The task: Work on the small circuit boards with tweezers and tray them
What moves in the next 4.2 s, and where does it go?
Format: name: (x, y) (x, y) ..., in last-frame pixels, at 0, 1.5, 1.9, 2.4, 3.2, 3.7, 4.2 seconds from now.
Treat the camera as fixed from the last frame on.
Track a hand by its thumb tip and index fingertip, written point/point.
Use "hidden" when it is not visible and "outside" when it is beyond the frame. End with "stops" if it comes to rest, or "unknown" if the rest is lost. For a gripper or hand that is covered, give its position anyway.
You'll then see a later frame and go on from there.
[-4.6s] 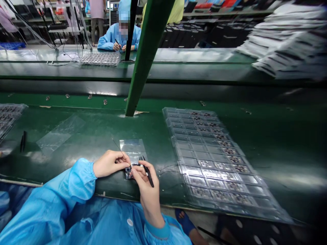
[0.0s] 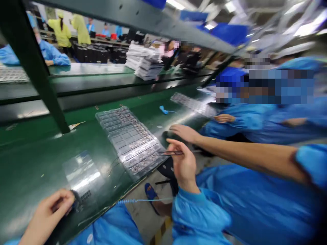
black tweezers: (172, 153) (104, 179) (105, 180) (102, 181) (107, 185) stops
right hand: (179, 142)/(165, 141) (93, 183)/(100, 184) (95, 181)/(102, 183) (92, 185)/(100, 184) (98, 185)/(103, 185) (96, 186)/(101, 185) (96, 186)/(101, 186)

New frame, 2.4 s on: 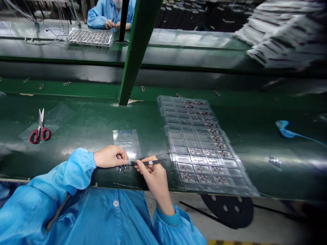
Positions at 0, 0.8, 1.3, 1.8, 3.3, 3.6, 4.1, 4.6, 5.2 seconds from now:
black tweezers: (146, 163) (151, 169) (148, 168) (148, 168) (159, 174) (144, 163) (143, 161) (141, 162) (151, 162)
small circuit board: (122, 163) (123, 166) (124, 166) (123, 166) (123, 159) (124, 160) (125, 158) (126, 158) (89, 86)
left hand: (126, 163)/(123, 163) (129, 161)/(124, 161) (128, 159)/(125, 161) (128, 160)/(125, 162) (127, 155)/(124, 157) (127, 156)/(124, 160) (125, 159)/(127, 158) (124, 161)/(128, 158) (88, 82)/(88, 83)
right hand: (136, 159)/(141, 163) (142, 163)/(145, 166) (140, 162)/(143, 165) (139, 163)/(143, 165) (150, 163)/(145, 157) (129, 159)/(133, 153) (129, 159)/(133, 152) (128, 162)/(132, 153) (148, 155)/(142, 149)

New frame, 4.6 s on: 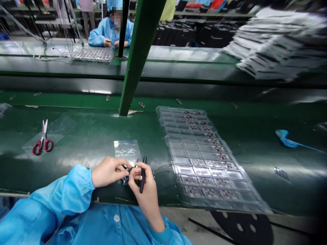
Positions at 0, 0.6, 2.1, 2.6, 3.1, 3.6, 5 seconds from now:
black tweezers: (143, 175) (154, 175) (158, 174) (160, 179) (148, 181) (141, 182) (152, 178)
small circuit board: (128, 170) (91, 98) hidden hidden hidden hidden hidden
small circuit board: hidden hidden (274, 155) (140, 165) (129, 172) (127, 173) (125, 177)
left hand: (127, 173)/(131, 170) (91, 95)/(90, 96) (270, 158)/(271, 157) (136, 168)/(139, 160) (129, 173)/(132, 168) (126, 171)/(129, 173) (126, 181)/(122, 183)
right hand: (130, 174)/(134, 165) (151, 167)/(144, 160) (146, 172)/(143, 160) (144, 178)/(148, 162) (130, 176)/(136, 171) (123, 179)/(130, 175) (142, 174)/(139, 172)

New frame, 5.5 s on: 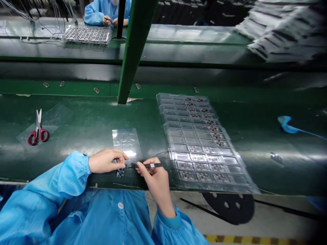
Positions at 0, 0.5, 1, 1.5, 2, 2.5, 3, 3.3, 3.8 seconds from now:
black tweezers: (147, 165) (147, 165) (153, 168) (148, 169) (147, 168) (147, 168) (147, 168) (143, 171) (143, 167)
left hand: (124, 166)/(120, 169) (124, 166)/(120, 168) (125, 165)/(120, 167) (126, 163)/(122, 165) (126, 163)/(123, 165) (126, 165)/(123, 166) (123, 162)/(123, 164) (124, 162)/(124, 163) (122, 162)/(125, 158)
right hand: (137, 162)/(143, 166) (137, 161)/(142, 167) (144, 163)/(148, 168) (138, 163)/(143, 167) (137, 162)/(142, 166) (137, 163)/(142, 167) (139, 163)/(143, 168) (132, 166)/(131, 159) (128, 162)/(132, 158)

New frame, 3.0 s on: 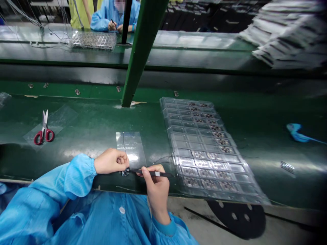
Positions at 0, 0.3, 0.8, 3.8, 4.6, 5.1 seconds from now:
black tweezers: (151, 173) (147, 176) (148, 172) (140, 167) (149, 171) (155, 173)
left hand: (127, 166)/(127, 167) (127, 166)/(128, 166) (126, 165)/(129, 161) (201, 133)/(204, 134) (234, 145)/(241, 144) (198, 148)/(191, 148)
right hand: (143, 167)/(146, 173) (136, 170)/(135, 163) (132, 166)/(136, 162) (135, 161)/(133, 166) unknown

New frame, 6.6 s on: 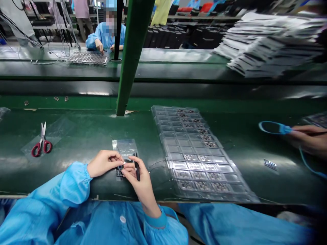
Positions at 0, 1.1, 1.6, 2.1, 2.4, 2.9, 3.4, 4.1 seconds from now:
black tweezers: (137, 167) (150, 174) (145, 174) (144, 173) (144, 173) (149, 175) stops
small circuit board: (122, 165) (123, 175) stops
left hand: (123, 163)/(122, 165) (124, 172)/(121, 175) (124, 173)/(121, 176) (125, 172)/(121, 176) (125, 173)/(121, 176) (124, 173)/(122, 176) (125, 170)/(123, 173) (125, 170)/(123, 173)
right hand: (123, 169)/(128, 159) (140, 169)/(137, 167) (134, 169)/(139, 175) (134, 169)/(139, 175) (133, 169)/(138, 175) (140, 169)/(143, 175) (137, 169)/(140, 175) (136, 169)/(140, 175)

